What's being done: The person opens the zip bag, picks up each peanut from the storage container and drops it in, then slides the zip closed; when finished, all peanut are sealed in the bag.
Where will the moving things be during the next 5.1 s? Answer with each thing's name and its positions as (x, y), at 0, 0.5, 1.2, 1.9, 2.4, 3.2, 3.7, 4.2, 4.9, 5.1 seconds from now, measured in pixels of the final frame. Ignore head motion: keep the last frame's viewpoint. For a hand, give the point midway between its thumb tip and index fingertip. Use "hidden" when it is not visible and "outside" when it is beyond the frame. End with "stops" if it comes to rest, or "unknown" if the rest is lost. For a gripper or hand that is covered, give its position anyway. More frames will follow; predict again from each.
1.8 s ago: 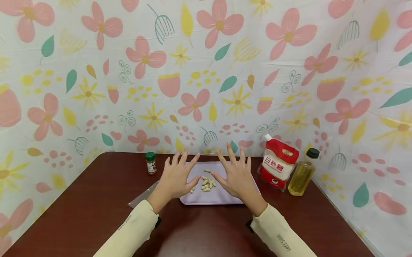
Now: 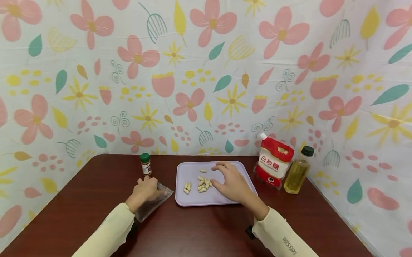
clear plastic zip bag: (153, 203) (149, 205) (149, 208) (153, 213) (157, 210) (198, 204) (204, 212) (214, 206) stops
left hand: (168, 190) (166, 192) (164, 191) (168, 189) (173, 180) (194, 172) (206, 175) (208, 176) stops

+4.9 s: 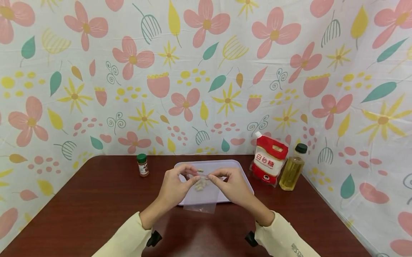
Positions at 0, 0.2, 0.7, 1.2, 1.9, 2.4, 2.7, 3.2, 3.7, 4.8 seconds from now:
clear plastic zip bag: (201, 194) (201, 196) (200, 202) (199, 204) (190, 204) (194, 204) (195, 206) (200, 210) (197, 210) (207, 206)
left hand: (206, 174) (206, 175) (207, 179) (206, 181) (204, 183) (203, 184) (204, 183) (204, 182) (204, 180) (195, 184)
right hand: (214, 178) (213, 179) (212, 180) (209, 181) (208, 184) (209, 186) (209, 188) (208, 187) (208, 185) (212, 185)

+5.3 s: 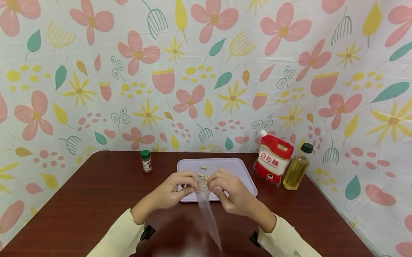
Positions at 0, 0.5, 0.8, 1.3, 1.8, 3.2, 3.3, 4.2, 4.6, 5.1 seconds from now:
clear plastic zip bag: (207, 213) (204, 216) (202, 217) (203, 218) (197, 214) (191, 203) (192, 203) (194, 203) (191, 201) (189, 200)
left hand: (204, 191) (200, 195) (201, 195) (201, 198) (209, 191) (213, 187) (213, 186) (210, 188) (206, 185) (205, 184)
right hand: (216, 190) (221, 195) (222, 199) (221, 203) (217, 204) (214, 197) (213, 197) (217, 186) (218, 181) (213, 181)

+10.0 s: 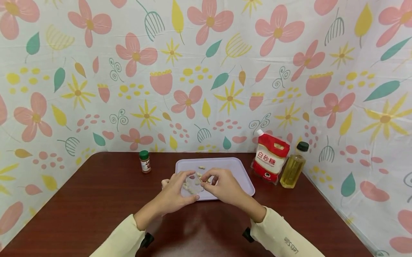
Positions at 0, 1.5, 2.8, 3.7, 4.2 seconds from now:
right hand: (207, 183) (216, 176) (215, 180) (215, 180) (218, 178)

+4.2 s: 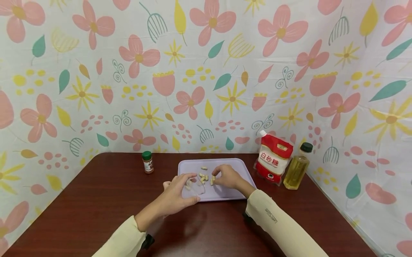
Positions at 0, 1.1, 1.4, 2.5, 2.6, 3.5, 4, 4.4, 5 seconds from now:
peanut in shell: (213, 178) (210, 178) (206, 180) (197, 187) hidden hidden hidden hidden hidden
right hand: (221, 179) (215, 179) (213, 181) (207, 185) (207, 186) (212, 182) (216, 180) stops

